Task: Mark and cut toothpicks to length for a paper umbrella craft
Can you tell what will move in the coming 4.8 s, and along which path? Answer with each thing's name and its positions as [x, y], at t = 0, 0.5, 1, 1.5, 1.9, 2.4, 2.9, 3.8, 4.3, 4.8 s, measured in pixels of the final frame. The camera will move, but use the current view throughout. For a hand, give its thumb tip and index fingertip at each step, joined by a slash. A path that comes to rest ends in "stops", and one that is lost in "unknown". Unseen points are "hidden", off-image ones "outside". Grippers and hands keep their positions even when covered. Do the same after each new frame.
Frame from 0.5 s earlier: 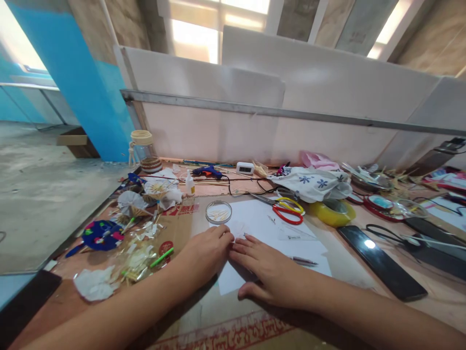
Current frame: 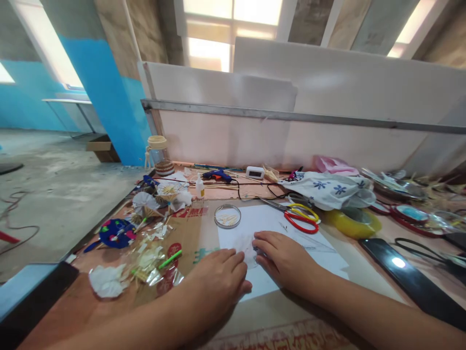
blue hot glue gun: [218, 175] [218, 175] [218, 175] [218, 175] [218, 175] [216, 165] [213, 154] [300, 171] [298, 202] hidden
round paper cutout with flower drawings: [247, 251] [248, 260] stops
left hand: [247, 284]/[244, 272] [246, 272]/[244, 254] [247, 272]/[245, 260] [242, 268]/[244, 262] [240, 271]/[245, 261] [241, 272]/[244, 263] [239, 269]/[243, 262] [278, 288]/[278, 274] [248, 244]/[247, 244] [240, 265]/[250, 245]
right hand: [259, 256]/[253, 247] [259, 264]/[253, 260] [260, 265]/[249, 261] [258, 261]/[252, 263] [254, 228]/[248, 224] unknown

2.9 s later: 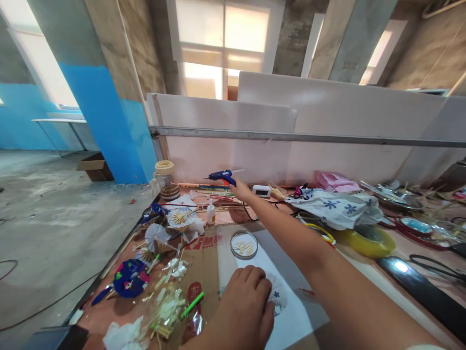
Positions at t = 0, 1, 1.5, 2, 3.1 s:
blue hot glue gun: [223, 176] [327, 201] [325, 230] hidden [309, 275]
left hand: [270, 307]/[272, 298] [318, 329]/[312, 310] [276, 277]/[273, 276] [272, 303]/[276, 276] [277, 312]/[279, 278]
right hand: [224, 186]/[226, 182] [311, 215]/[304, 214] [325, 240]/[309, 244] unknown

